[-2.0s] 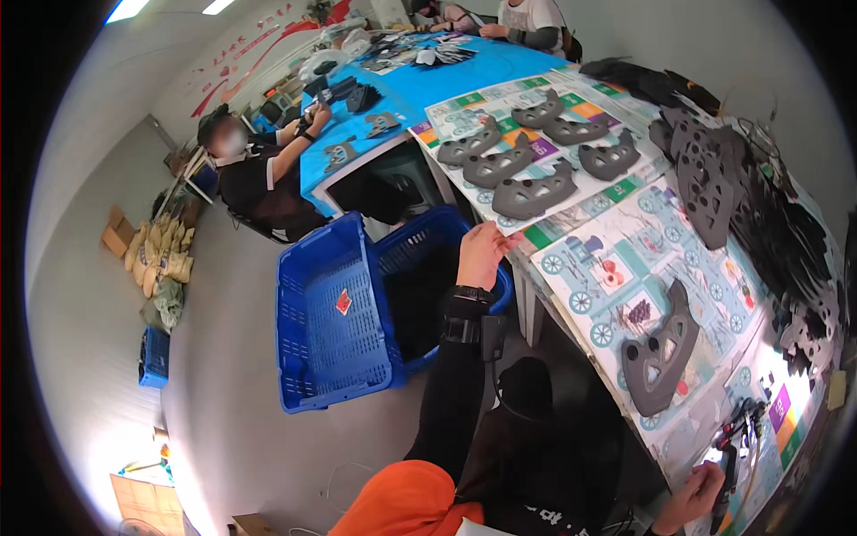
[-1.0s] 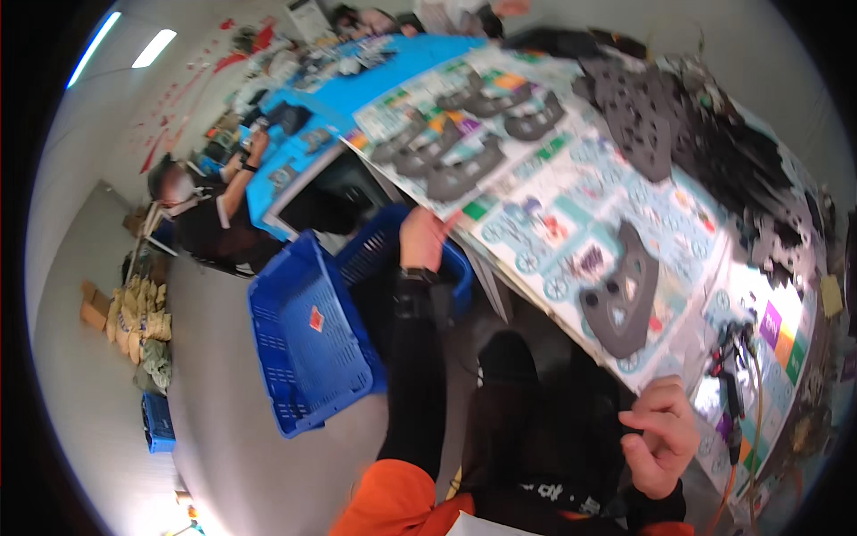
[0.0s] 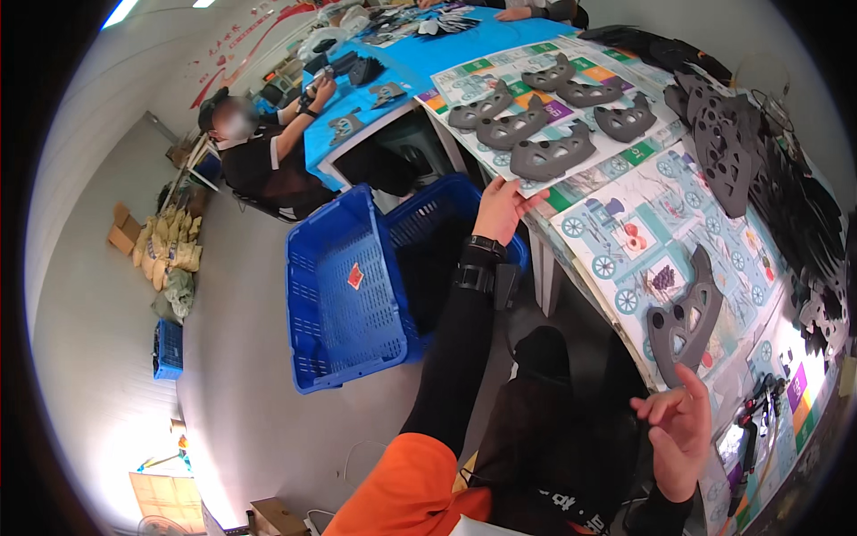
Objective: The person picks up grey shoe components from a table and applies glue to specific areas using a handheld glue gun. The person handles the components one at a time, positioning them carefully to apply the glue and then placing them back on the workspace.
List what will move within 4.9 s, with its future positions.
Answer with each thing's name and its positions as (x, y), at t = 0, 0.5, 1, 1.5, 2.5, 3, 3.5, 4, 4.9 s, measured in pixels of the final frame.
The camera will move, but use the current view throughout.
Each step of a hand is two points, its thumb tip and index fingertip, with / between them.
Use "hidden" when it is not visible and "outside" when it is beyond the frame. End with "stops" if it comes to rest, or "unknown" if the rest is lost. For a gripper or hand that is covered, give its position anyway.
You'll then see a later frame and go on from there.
printed mat carrying six grey shoe components: (553, 110) (562, 119) (552, 117) (551, 113) (548, 116) (547, 117) (539, 118) (536, 85) (503, 58)
left hand: (518, 179)/(527, 175) (514, 180)/(521, 176) (518, 188)/(527, 180) (530, 179)/(539, 175) (479, 181)/(488, 181) (503, 186)/(512, 183) (513, 180)/(516, 171) (467, 152)/(469, 139) (449, 78)/(459, 72)
right hand: (653, 434)/(675, 365) (619, 435)/(658, 405) (665, 509)/(714, 297) (725, 430)/(751, 403) (715, 453)/(729, 435) (694, 450)/(707, 409) (704, 433)/(712, 418) (699, 446)/(707, 432) (705, 444)/(713, 438)

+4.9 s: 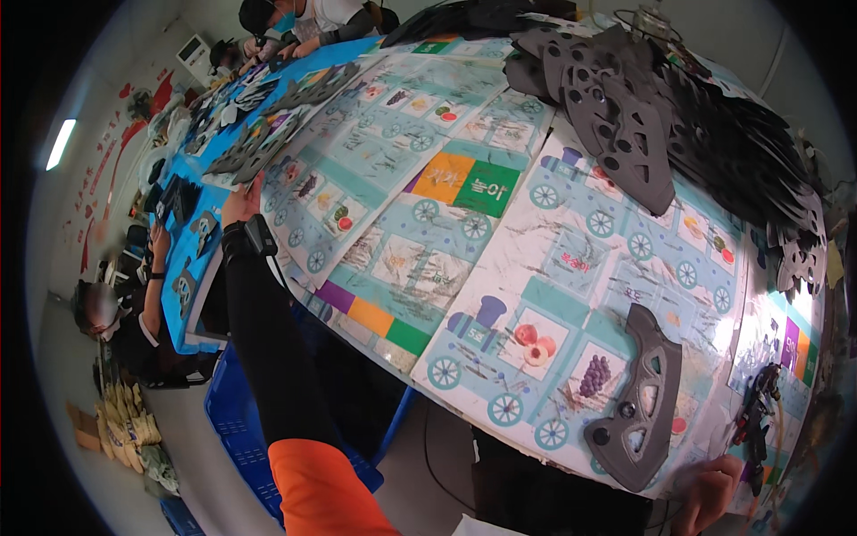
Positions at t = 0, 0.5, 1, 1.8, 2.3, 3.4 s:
printed mat carrying six grey shoe components: (288, 118) (234, 167) stops
train-print mat: (368, 154) (368, 154) (368, 154) (355, 154) (355, 199) (341, 295)
left hand: (239, 178)/(247, 164) (173, 291)/(238, 221) (400, 325)/(362, 289) (332, 243)/(311, 229) (366, 285)/(370, 268) (344, 419)/(348, 443)
right hand: (696, 490)/(704, 473) (701, 494)/(706, 474) (698, 480)/(703, 474) (699, 491)/(697, 482) (686, 488)/(689, 486) (711, 487)/(711, 486)

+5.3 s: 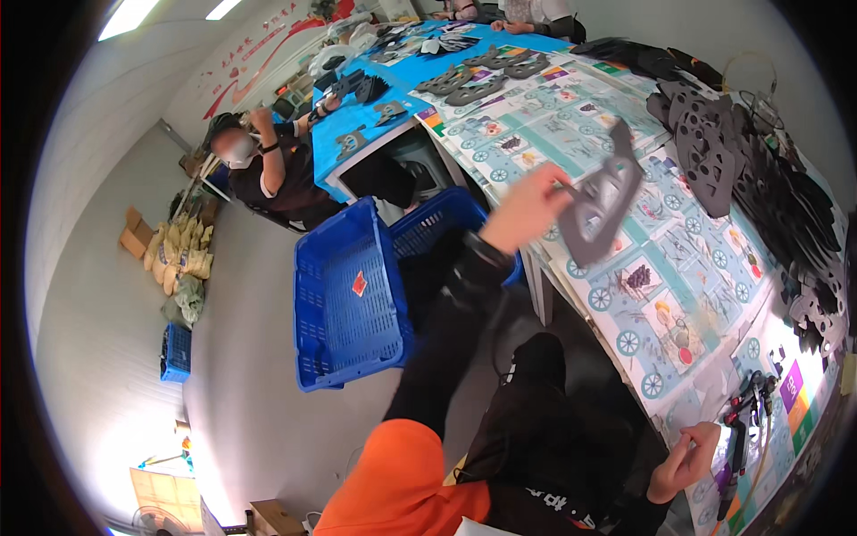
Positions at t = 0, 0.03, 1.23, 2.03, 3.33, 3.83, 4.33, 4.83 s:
grey shoe component: (603, 198) (599, 185) (500, 124) stops
left hand: (575, 203)/(571, 191) (564, 186)/(559, 176) (453, 152)/(455, 122) (311, 477)/(359, 502) (534, 304)/(502, 248) (551, 355)/(548, 318) (634, 238)/(627, 219) (708, 198)/(686, 166)
right hand: (687, 436)/(689, 431) (687, 436)/(689, 431) (679, 432)/(677, 428) (691, 436)/(692, 435) (678, 449)/(664, 457) (639, 517)/(602, 426) (649, 431)/(660, 400) (677, 436)/(678, 423)

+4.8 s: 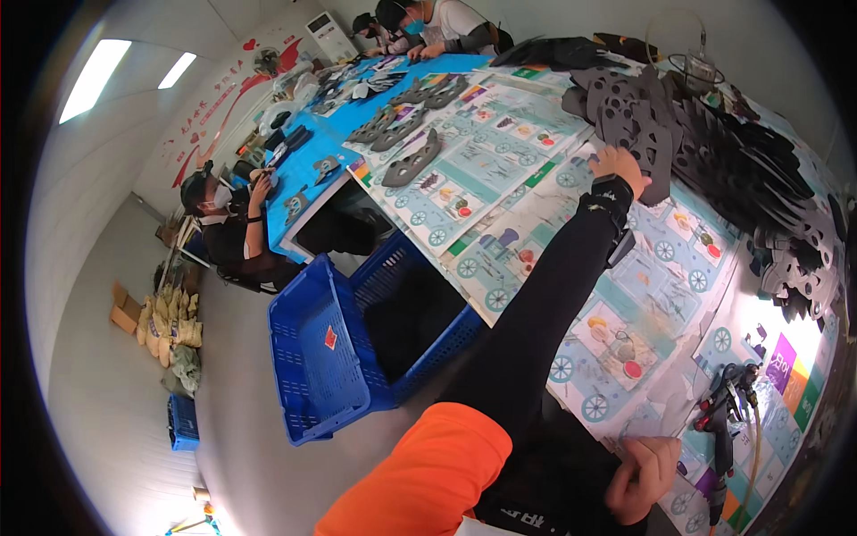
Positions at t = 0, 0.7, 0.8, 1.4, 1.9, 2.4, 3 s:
grey shoe component: (639, 141) (632, 346) (627, 349) (621, 338) (615, 329) stops
black glue spray gun with red knobs: (723, 413) (723, 413) (723, 413) (746, 398) (656, 381) (651, 385) (641, 391)
left hand: (649, 180)/(617, 152) (593, 327)/(598, 307) (596, 327)/(598, 302) (596, 320)/(596, 297) (595, 327)/(595, 306) stops
right hand: (635, 458)/(631, 447) (680, 465)/(701, 438) (692, 456)/(720, 422) (734, 437)/(744, 398) (641, 414)/(645, 407) (644, 426)/(644, 402) (636, 422)/(641, 408)

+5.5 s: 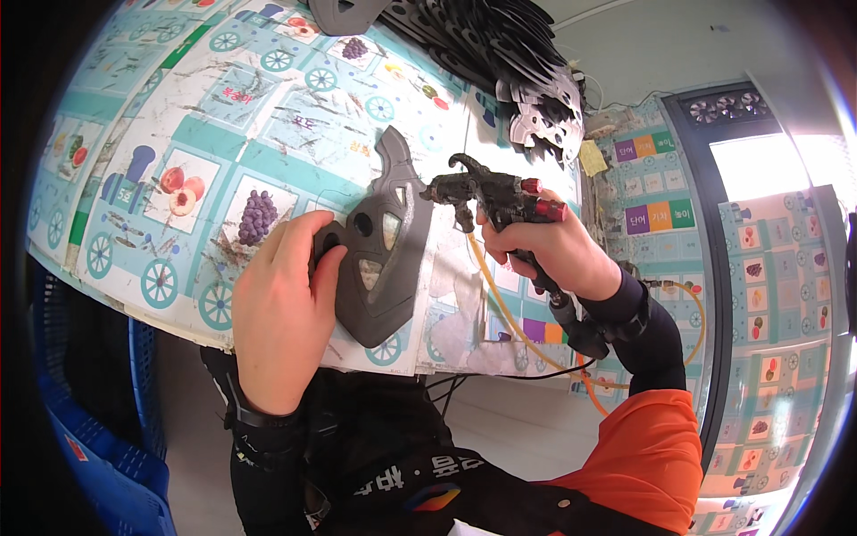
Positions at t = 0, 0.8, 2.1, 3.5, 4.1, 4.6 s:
black glue spray gun with red knobs: (498, 198) (484, 199) (482, 221) (470, 256) (467, 293) (507, 189)
right hand: (499, 253)/(504, 253) (482, 247)/(479, 246) (488, 275)/(471, 256) (472, 308)/(446, 269) (475, 339)/(455, 314) (504, 234)/(486, 215)

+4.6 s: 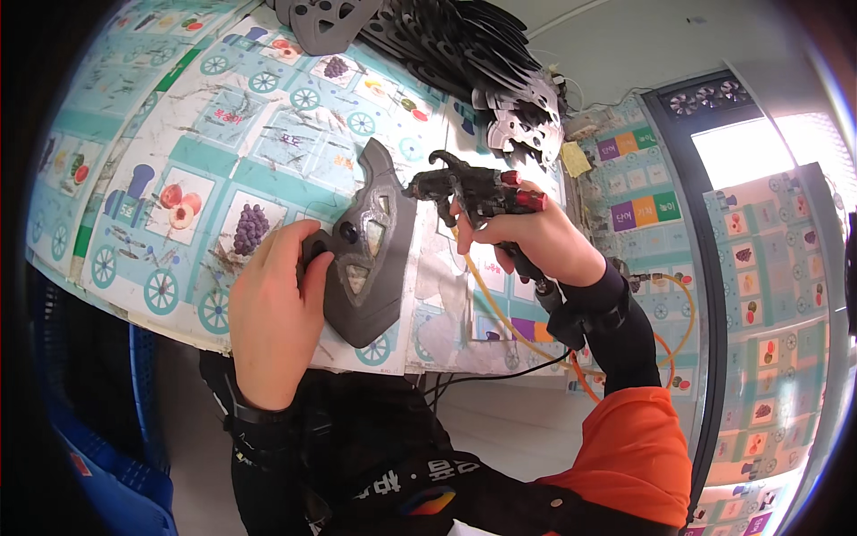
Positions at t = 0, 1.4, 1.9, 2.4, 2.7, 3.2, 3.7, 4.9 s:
grey shoe component: (371, 248) (368, 249) (376, 249) (366, 237) (263, 236) (89, 165) (68, 149) (116, 95)
grey shoe component: (329, 21) (329, 21) (329, 21) (329, 21) (329, 21) (329, 21) (329, 21) (382, 61)
black glue spray gun with red knobs: (479, 192) (460, 210) (503, 220) (491, 232) (500, 246) stops
left hand: (321, 256)/(311, 223) (319, 257)/(309, 224) (321, 255)/(311, 222) (267, 277)/(248, 233) (181, 285)/(160, 239) unknown
right hand: (479, 234)/(461, 217) (466, 255)/(452, 241) (507, 257)/(502, 227) (513, 288)/(524, 249) (475, 342)/(476, 324) (474, 336)/(475, 330) (470, 341)/(470, 334) (513, 346)/(522, 328)

